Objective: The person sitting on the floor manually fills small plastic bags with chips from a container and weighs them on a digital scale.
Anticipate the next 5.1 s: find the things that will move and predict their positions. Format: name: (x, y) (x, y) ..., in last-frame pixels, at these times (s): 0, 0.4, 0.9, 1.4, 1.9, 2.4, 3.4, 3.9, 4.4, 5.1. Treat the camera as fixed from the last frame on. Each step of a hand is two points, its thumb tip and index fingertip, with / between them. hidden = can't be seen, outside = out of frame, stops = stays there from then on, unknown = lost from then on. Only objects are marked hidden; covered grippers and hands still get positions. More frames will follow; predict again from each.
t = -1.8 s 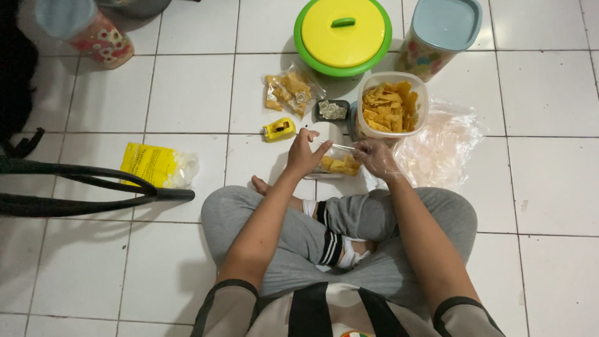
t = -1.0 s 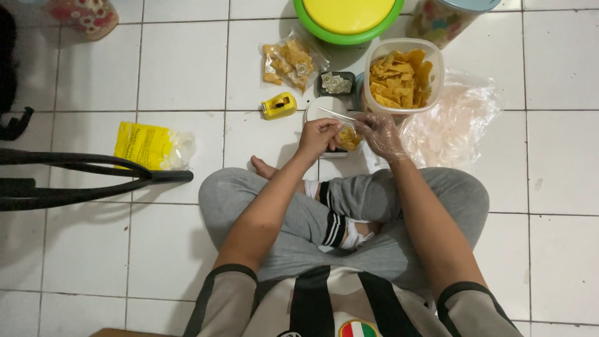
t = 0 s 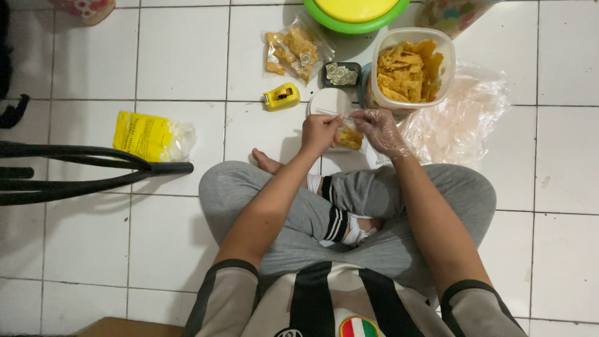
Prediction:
small clear bag of chips: (347, 135) (344, 136) (346, 139) (342, 135) (340, 137) (338, 142) (340, 144) (341, 138) (339, 138) (333, 127)
left hand: (340, 119)/(341, 130) (335, 113)/(325, 116) (340, 127)/(343, 121) (333, 126)/(335, 126) (336, 128)/(338, 129) (332, 130)/(335, 131) (334, 133)/(337, 134) (327, 122)/(331, 125) (327, 122)/(331, 125) (321, 119)/(324, 117)
right hand: (357, 123)/(351, 117) (358, 123)/(352, 118) (355, 127)/(351, 124) (356, 128)/(354, 123) (350, 133)/(349, 128) (352, 131)/(351, 131) (347, 135)/(348, 134) (359, 124)/(359, 121) (365, 114)/(362, 113) (341, 126)/(341, 123)

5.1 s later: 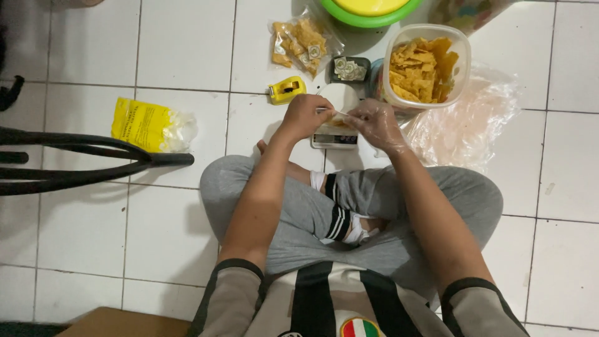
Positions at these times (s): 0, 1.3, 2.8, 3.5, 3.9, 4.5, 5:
small clear bag of chips: (340, 121) (316, 50) (307, 65) (313, 67) stops
left hand: (328, 112)/(331, 110) (288, 76)/(285, 69) (327, 125)/(323, 134) (367, 143)/(364, 145) (437, 151)/(430, 144) (453, 145)/(438, 138) (357, 134)/(363, 99)
right hand: (349, 120)/(349, 117) (333, 30)/(346, 49) (322, 69)/(326, 68) (427, 144)/(449, 141) (451, 136)/(468, 131) (492, 120)/(489, 123) (433, 180)/(418, 179)

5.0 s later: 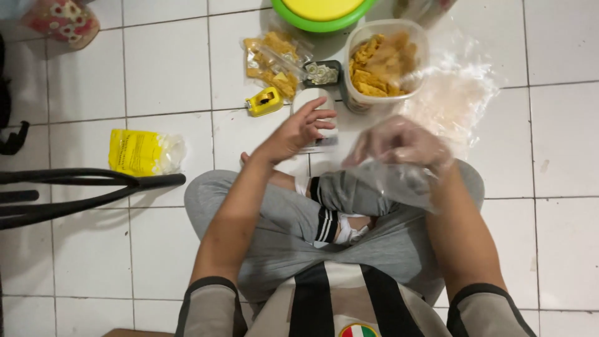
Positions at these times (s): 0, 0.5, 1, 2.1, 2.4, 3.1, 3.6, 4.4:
empty clear plastic bag: (395, 180) (341, 154) (323, 136) (315, 138) (318, 131) (326, 124) (329, 132) (326, 126)
empty clear plastic bag: (412, 61) (400, 63) (459, 78) hidden hidden hidden hidden hidden
left hand: (319, 133)/(328, 102) (316, 129)/(317, 133) (309, 121)/(307, 121) (305, 122)/(301, 120) (304, 127)/(303, 122) (300, 105)/(301, 123) (304, 112)/(304, 128) (282, 99)/(288, 111)
right hand: (380, 164)/(373, 167) (350, 137)/(352, 135) (486, 81)/(478, 60) (400, 125)/(421, 126) (339, 149)/(351, 95) (350, 132)/(356, 120) (348, 133)/(354, 105) (355, 123)/(355, 125)

